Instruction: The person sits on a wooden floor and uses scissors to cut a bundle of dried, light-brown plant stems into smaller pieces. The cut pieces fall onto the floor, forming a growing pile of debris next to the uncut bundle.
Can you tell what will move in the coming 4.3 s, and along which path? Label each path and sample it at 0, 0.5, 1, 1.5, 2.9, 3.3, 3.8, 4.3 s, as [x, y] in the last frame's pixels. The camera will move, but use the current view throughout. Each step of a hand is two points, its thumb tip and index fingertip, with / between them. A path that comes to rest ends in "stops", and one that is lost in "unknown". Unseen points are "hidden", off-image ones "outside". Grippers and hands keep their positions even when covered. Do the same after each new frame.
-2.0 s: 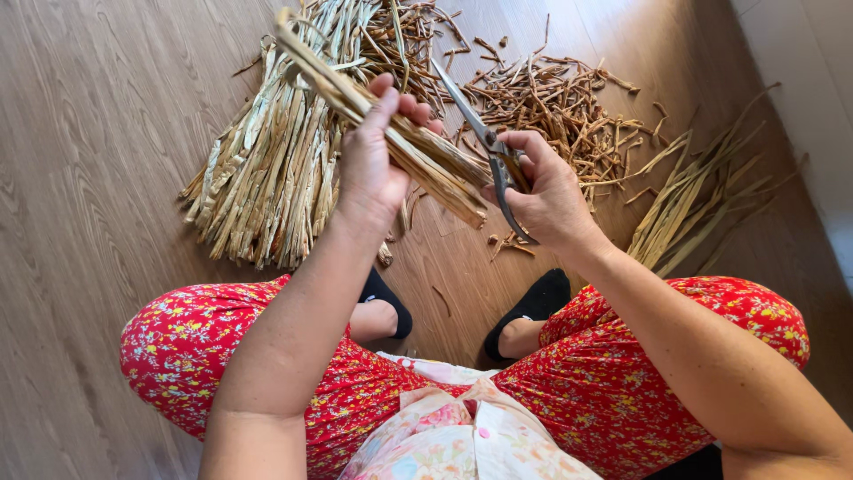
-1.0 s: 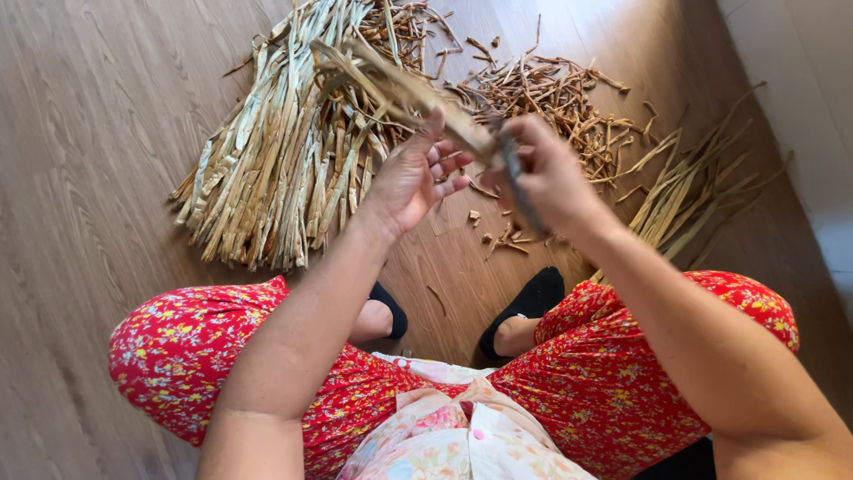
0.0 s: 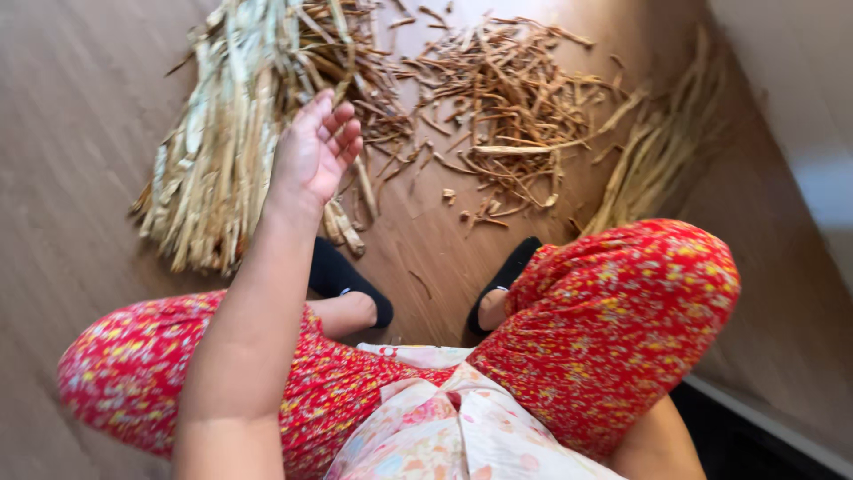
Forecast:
metal scissors: [769, 150] [692, 188] [739, 163] [458, 152] [472, 119] [481, 107] [445, 115] [473, 91]
bundle of dried stems: hidden [311, 165] [311, 165] [319, 169] [216, 46] [320, 88] [364, 94] [364, 96]
left hand: [322, 103]/[328, 96] [268, 111]/[270, 109] [303, 184]/[295, 175] [348, 212]/[306, 195] [242, 62]/[228, 24] [337, 82]/[337, 62] [397, 100]/[401, 84] [413, 111]/[413, 89]
right hand: [582, 308]/[592, 291] [696, 221]/[708, 200] [717, 185]/[742, 165] [465, 194]/[479, 138] [466, 166]/[476, 123] [469, 152]/[473, 113] [438, 167]/[440, 121] [443, 151]/[468, 88]

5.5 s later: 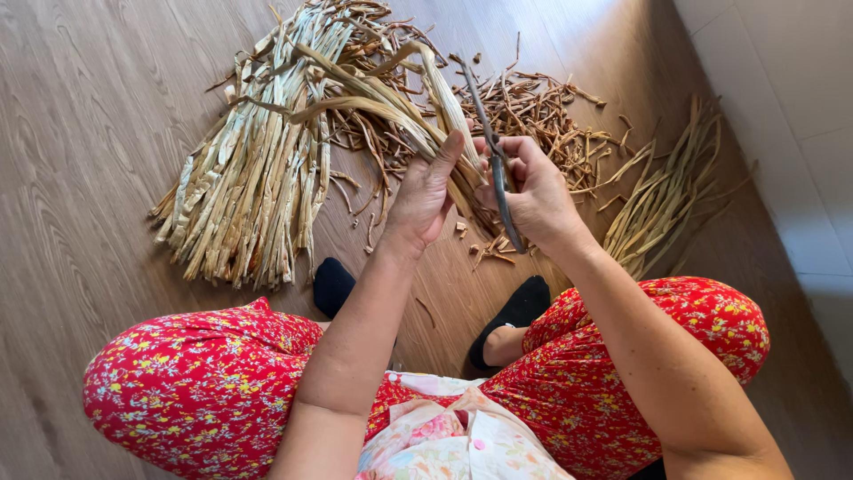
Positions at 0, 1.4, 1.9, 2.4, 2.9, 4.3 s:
metal scissors: [494, 155] [504, 147] [493, 145] [498, 158] [474, 174] [503, 164]
bundle of dried stems: [420, 131] [387, 132] [386, 125] [475, 167] [447, 161] [366, 156]
left hand: [451, 137]/[470, 127] [375, 121]/[407, 120] [378, 126]/[407, 152] [524, 222]/[518, 231] [442, 148]/[452, 138] [356, 170]/[387, 175]
right hand: [478, 192]/[486, 151] [472, 187]/[486, 151] [469, 183]/[482, 152] [484, 195]/[501, 153] [464, 214]/[473, 177] [489, 197]/[489, 165]

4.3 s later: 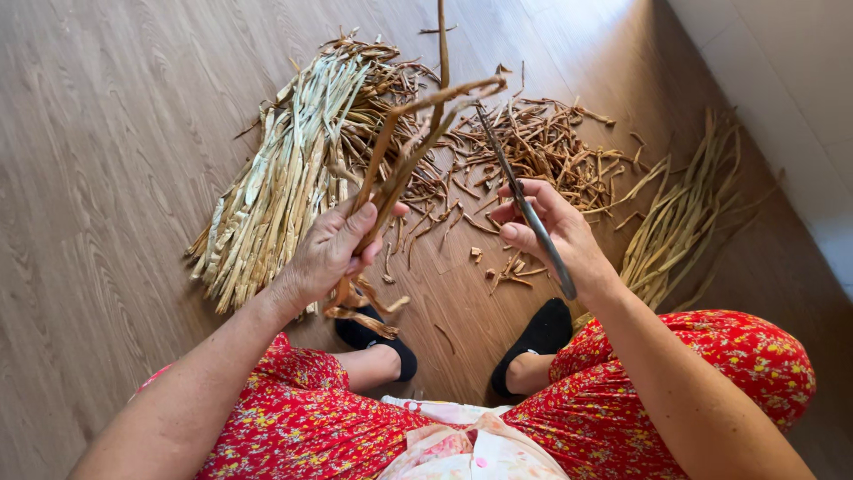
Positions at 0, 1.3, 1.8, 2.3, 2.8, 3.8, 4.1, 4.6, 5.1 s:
metal scissors: [517, 193] [543, 186] [515, 208] [498, 214] [495, 224] [487, 232] [495, 234] [534, 184] [508, 195]
bundle of dried stems: [380, 193] [398, 224] [366, 202] [395, 221] [392, 221] [429, 330] [431, 337] [424, 270] [462, 140]
left hand: [371, 209]/[402, 210] [380, 245]/[401, 244] [348, 218]/[384, 225] [377, 241]/[407, 246] [378, 236]/[405, 244] [430, 348]/[472, 302] [434, 356]/[478, 316] [424, 286]/[444, 231] [468, 143]/[481, 96]
right hand: [504, 228]/[504, 194] [535, 228]/[531, 194] [512, 225]/[499, 214] [506, 247]/[481, 230] [502, 255]/[478, 238] [494, 263]/[471, 237] [503, 270]/[481, 246] [516, 224]/[511, 198] [479, 262]/[487, 209]

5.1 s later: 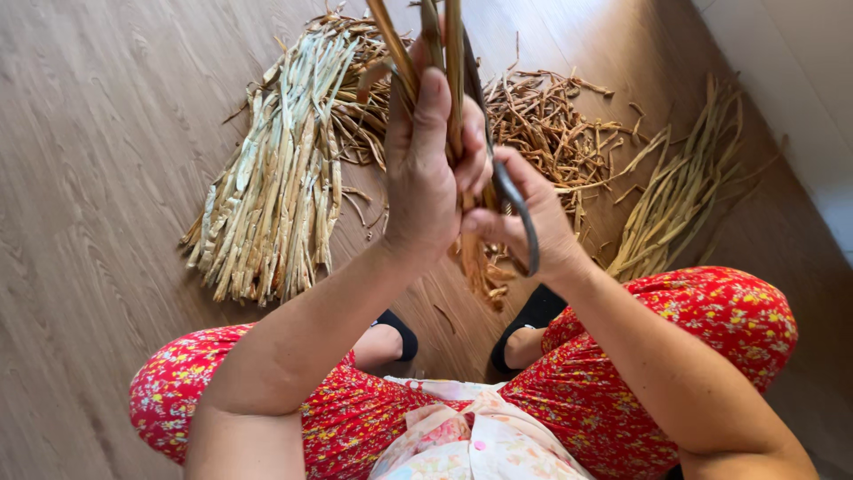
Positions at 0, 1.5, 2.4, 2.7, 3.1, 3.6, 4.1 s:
metal scissors: [490, 153] [500, 166] [473, 192] [486, 183] stops
bundle of dried stems: [440, 93] [398, 182] [357, 170] [369, 170] [373, 173] [355, 172] [365, 174]
left hand: [442, 92]/[456, 44] [398, 160]/[407, 159] [311, 159]/[331, 141] [328, 157]/[348, 139] [337, 160]/[356, 145] [350, 151]/[367, 146] [372, 152]/[386, 162]
right hand: [463, 222]/[470, 169] [483, 187]/[498, 153] [459, 236]/[479, 192] [469, 227]/[490, 178] [467, 228]/[491, 176] [475, 219]/[492, 181] [471, 213]/[480, 181]

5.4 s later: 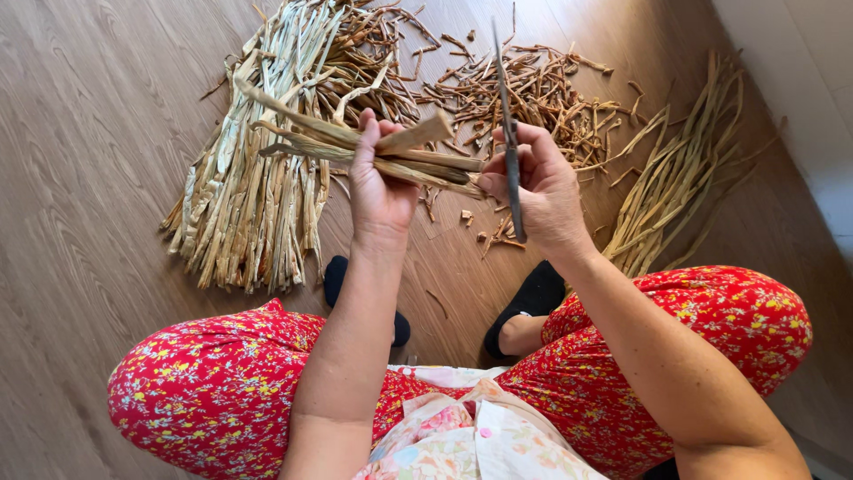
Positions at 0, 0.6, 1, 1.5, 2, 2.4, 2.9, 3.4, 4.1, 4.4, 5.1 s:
metal scissors: [510, 136] [547, 129] [526, 127] [475, 162] hidden hidden hidden [540, 125] [521, 134] [550, 102] [553, 93]
bundle of dried stems: [373, 149] [380, 150] [367, 137] [394, 138] hidden hidden hidden hidden hidden hidden hidden
bundle of dried stems: hidden hidden hidden hidden hidden hidden hidden [287, 174] [248, 108] [241, 54] [397, 90]
left hand: [371, 124]/[370, 116] [363, 120]/[370, 118] [404, 129]/[400, 121] [442, 135]/[460, 131] [433, 146]/[439, 137] [346, 131]/[349, 127] [291, 193]/[254, 181] [290, 195]/[277, 193] [189, 52]/[207, 49] outside [366, 47]/[368, 26]
right hand: [482, 179]/[498, 133] [508, 159]/[523, 128] [488, 166]/[516, 117] [495, 190]/[488, 149] unknown

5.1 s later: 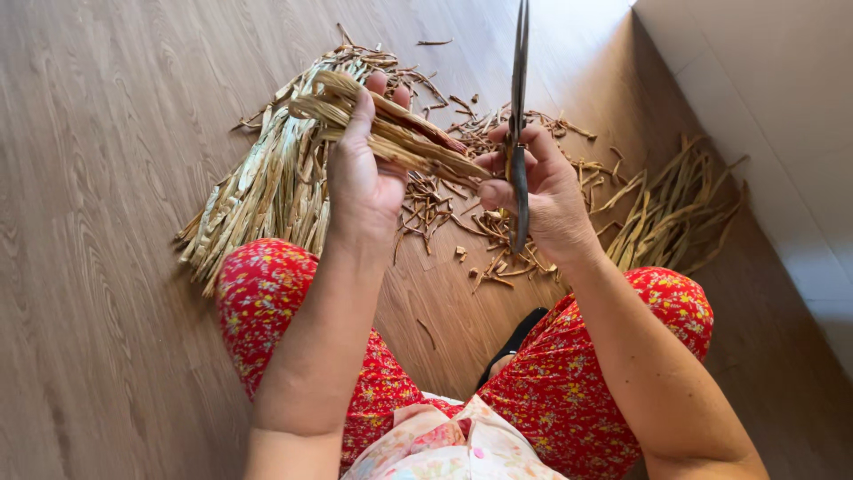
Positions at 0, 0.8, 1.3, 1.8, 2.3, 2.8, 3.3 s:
metal scissors: [516, 140] [502, 124] [518, 123] [516, 118] [469, 154] [467, 145] [473, 145]
bundle of dried stems: [386, 131] [374, 124] [373, 119] [391, 127] [336, 106] [348, 114] [364, 119]
left hand: [361, 92]/[366, 77] [372, 102]/[366, 81] [372, 98]/[364, 73] [409, 114]/[403, 90] [312, 83]/[316, 68] [333, 90]/[336, 76] [359, 98]/[368, 91]
right hand: [486, 190]/[498, 136] [465, 180]/[479, 137] [480, 172]/[498, 125] [479, 160]/[496, 121] [444, 197]/[464, 154] [439, 191]/[470, 135] [451, 180]/[471, 147]

